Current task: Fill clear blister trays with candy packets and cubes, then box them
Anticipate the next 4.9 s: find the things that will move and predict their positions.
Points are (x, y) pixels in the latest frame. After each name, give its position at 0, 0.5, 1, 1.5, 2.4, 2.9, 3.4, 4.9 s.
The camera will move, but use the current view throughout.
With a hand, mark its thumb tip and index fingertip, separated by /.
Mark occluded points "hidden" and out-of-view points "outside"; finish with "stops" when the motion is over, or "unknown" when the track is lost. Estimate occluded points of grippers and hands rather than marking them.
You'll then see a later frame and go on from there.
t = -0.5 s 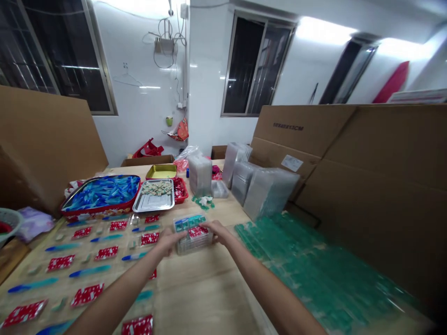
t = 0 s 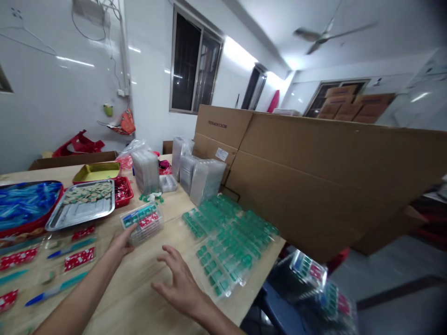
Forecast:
clear insert with green squares: hidden (233, 269) (159, 287) outside outside outside (151, 334) (151, 334)
clear insert with green squares: hidden hidden hidden hidden hidden (222, 269) (226, 269) outside
right hand: (153, 285)/(155, 259) (239, 263)/(232, 267) (179, 334)/outside outside outside (219, 277)/(218, 269) (234, 269)/(228, 275) (91, 328)/(95, 330)

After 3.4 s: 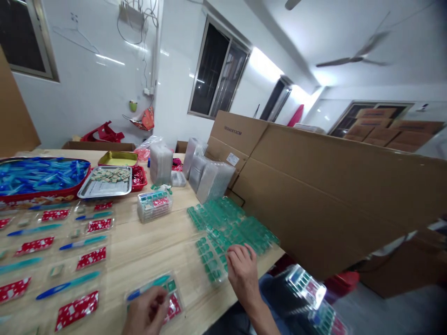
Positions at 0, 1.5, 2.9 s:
clear tray with red packet and blue pen: (70, 301) (77, 304) (153, 262)
clear insert with green squares: (223, 255) (79, 290) (151, 254)
left hand: (170, 301)/(170, 303) (40, 310)/(43, 311) (135, 263)/(132, 257)
right hand: (231, 256)/(225, 260) (108, 276)/(110, 279) (170, 245)/(170, 245)

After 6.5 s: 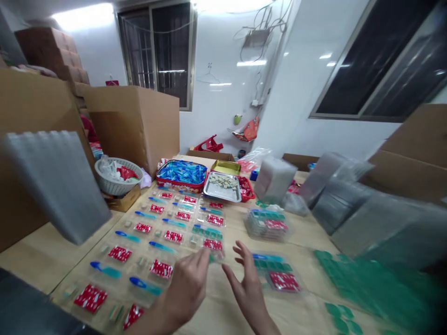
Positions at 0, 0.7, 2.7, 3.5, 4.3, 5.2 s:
clear tray with red packet and blue pen: (212, 218) (213, 216) (267, 260) (274, 269) stops
clear tray with red packet and blue pen: (213, 204) (213, 204) (213, 204) (214, 204) (206, 261) (211, 294)
clear insert with green squares: (212, 258) (214, 211) (265, 251) (272, 259) stops
clear insert with green squares: hidden hidden hidden hidden outside (190, 280)
left hand: (202, 266)/(213, 249) (203, 208)/(201, 207) (252, 262)/(243, 250) (221, 219)/(215, 210) (224, 305)/(219, 286) (202, 291)/(193, 282)
right hand: (227, 263)/(235, 244) (226, 213)/(226, 214) (290, 262)/(291, 268) unknown

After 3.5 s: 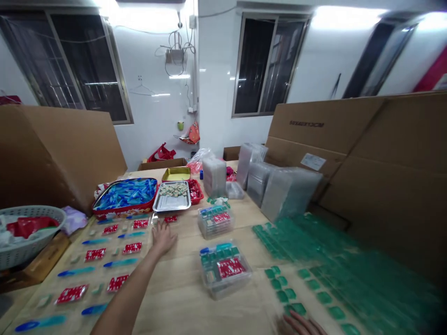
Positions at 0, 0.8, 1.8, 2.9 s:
clear tray with red packet and blue pen: (166, 220) (160, 296) outside (177, 318)
clear insert with green squares: hidden (284, 309) outside (174, 304)
left hand: (175, 234)/(169, 226) outside/(179, 316) outside (150, 318)/(145, 298)

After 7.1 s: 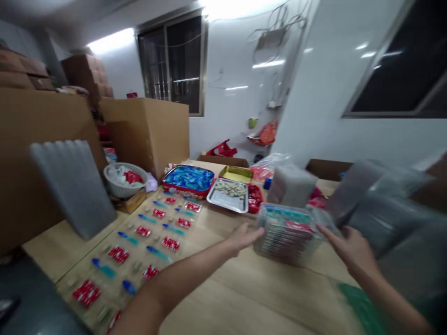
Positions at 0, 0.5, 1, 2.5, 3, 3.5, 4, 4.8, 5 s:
clear tray with red packet and blue pen: (151, 266) (151, 266) (160, 276) (259, 304) stops
clear tray with red packet and blue pen: (119, 312) (119, 312) (128, 331) outside stops
clear tray with red packet and blue pen: (117, 250) (117, 250) (120, 257) (195, 285) stops
clear tray with red packet and blue pen: (87, 287) (87, 287) (89, 293) outside outside stops
clear insert with green squares: hidden hidden hidden outside outside outside (257, 288) (264, 295) (259, 294)
left hand: (263, 229)/(257, 227) (118, 266)/(121, 246) (127, 281)/(127, 259) outside/(215, 303) outside outside (230, 272)/(233, 267) (267, 323)/(262, 294) outside
right hand: (319, 220)/(333, 225) (148, 334)/(160, 282) outside/(143, 287) outside outside outside (288, 308)/(286, 303) outside outside

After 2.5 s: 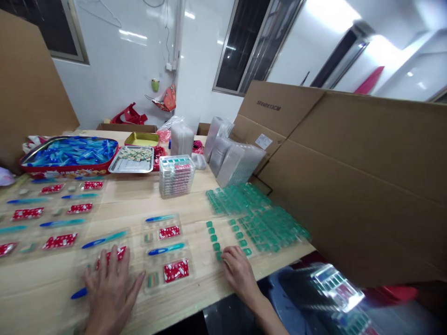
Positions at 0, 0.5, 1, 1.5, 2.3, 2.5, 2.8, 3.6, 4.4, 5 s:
clear tray with red packet and blue pen: (168, 267) (168, 267) (168, 267) (168, 267) (168, 267) (168, 267) (168, 267) (168, 267) (172, 270) (164, 224)
clear insert with green squares: (214, 241) (213, 238) (196, 222) (162, 220) (166, 221) (163, 223) (163, 223) (163, 223) (163, 223) hidden
clear insert with green squares: (240, 236) (240, 236) (240, 236) (240, 236) (239, 233) (236, 238) (217, 246) (170, 255) (172, 259) (163, 218)
left hand: (135, 270)/(128, 252) (216, 268)/(223, 256) (189, 230)/(196, 222) (141, 222)/(143, 217) (168, 235)/(166, 221) (191, 255)/(194, 241) (212, 280)/(217, 267) (151, 269)/(145, 251) (158, 282)/(156, 259) unknown
right hand: (228, 260)/(220, 260) (228, 262)/(220, 265) (215, 238)/(217, 227) (179, 219)/(179, 217) (237, 255)/(233, 256) (232, 262)/(227, 267) (215, 276)/(210, 280) (191, 258)/(192, 249) (191, 255)/(190, 251) (191, 225)/(192, 216)

